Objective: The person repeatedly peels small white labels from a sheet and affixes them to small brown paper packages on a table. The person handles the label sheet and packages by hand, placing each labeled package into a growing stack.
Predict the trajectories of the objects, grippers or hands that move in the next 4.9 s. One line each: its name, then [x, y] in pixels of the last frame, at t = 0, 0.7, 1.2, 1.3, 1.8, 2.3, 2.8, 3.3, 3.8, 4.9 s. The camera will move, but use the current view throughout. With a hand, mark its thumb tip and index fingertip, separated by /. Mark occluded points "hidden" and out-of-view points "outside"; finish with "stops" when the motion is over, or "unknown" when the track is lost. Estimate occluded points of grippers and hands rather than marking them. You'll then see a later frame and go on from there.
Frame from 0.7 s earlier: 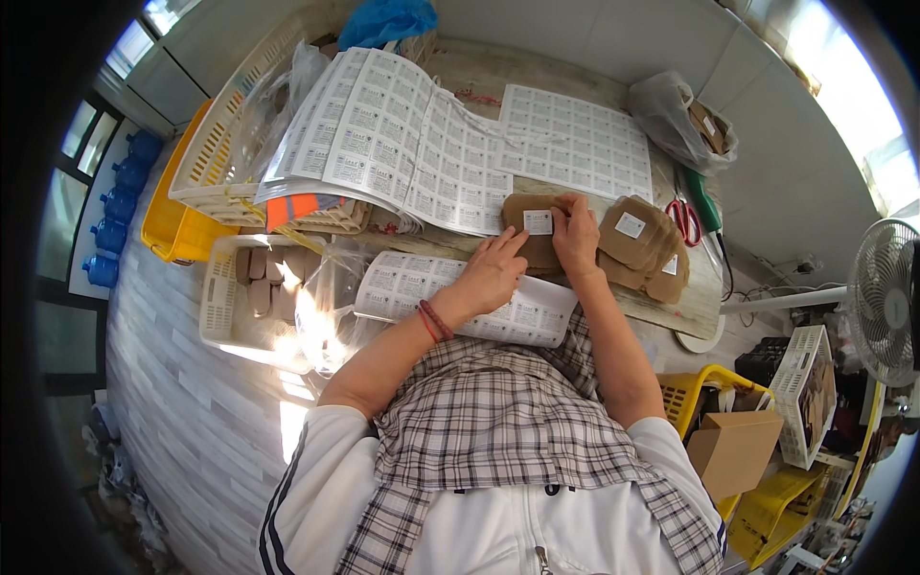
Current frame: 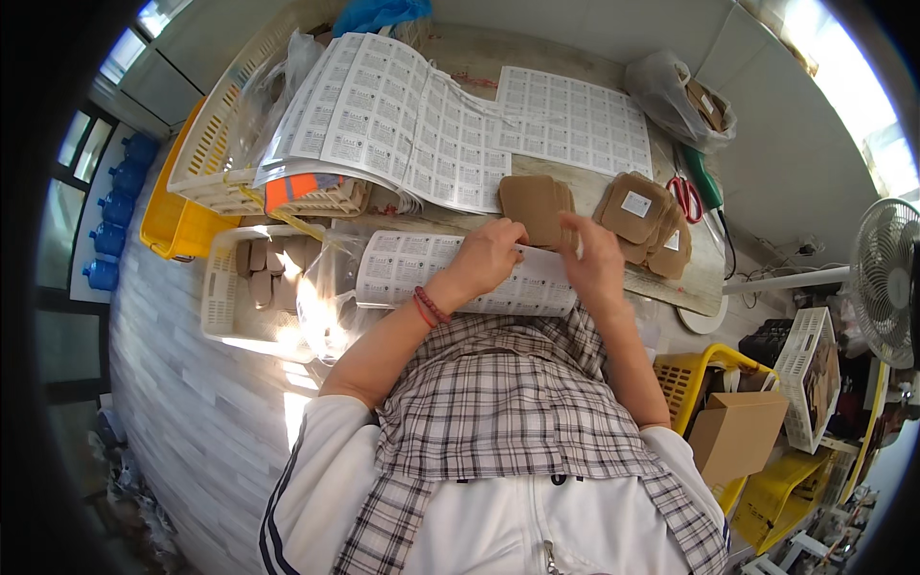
white label sheet: [467, 276] [456, 284] [473, 280] [480, 276] [480, 275] [480, 274] [477, 277] [479, 277] [488, 274] [476, 286]
brown paper package: [529, 206] [529, 206] [529, 206] [529, 206] [529, 206] [529, 206] [529, 206] [537, 209] [635, 208] [637, 209]
small white label: hidden [509, 259] [562, 222] [558, 206] [533, 209] [533, 206] [532, 207] [538, 205] [636, 201] [639, 205]
left hand: [520, 257]/[518, 245] [490, 265]/[487, 251] [496, 258]/[495, 245] [507, 260]/[506, 248] unknown
right hand: [561, 242]/[569, 214] [528, 260]/[528, 255] [575, 218]/[575, 219] [571, 199]/[571, 200] [544, 197]/[547, 198] [544, 197]/[548, 196] [552, 199]/[559, 180] [556, 198]/[562, 192] [644, 189]/[665, 166] [550, 242]/[552, 242]

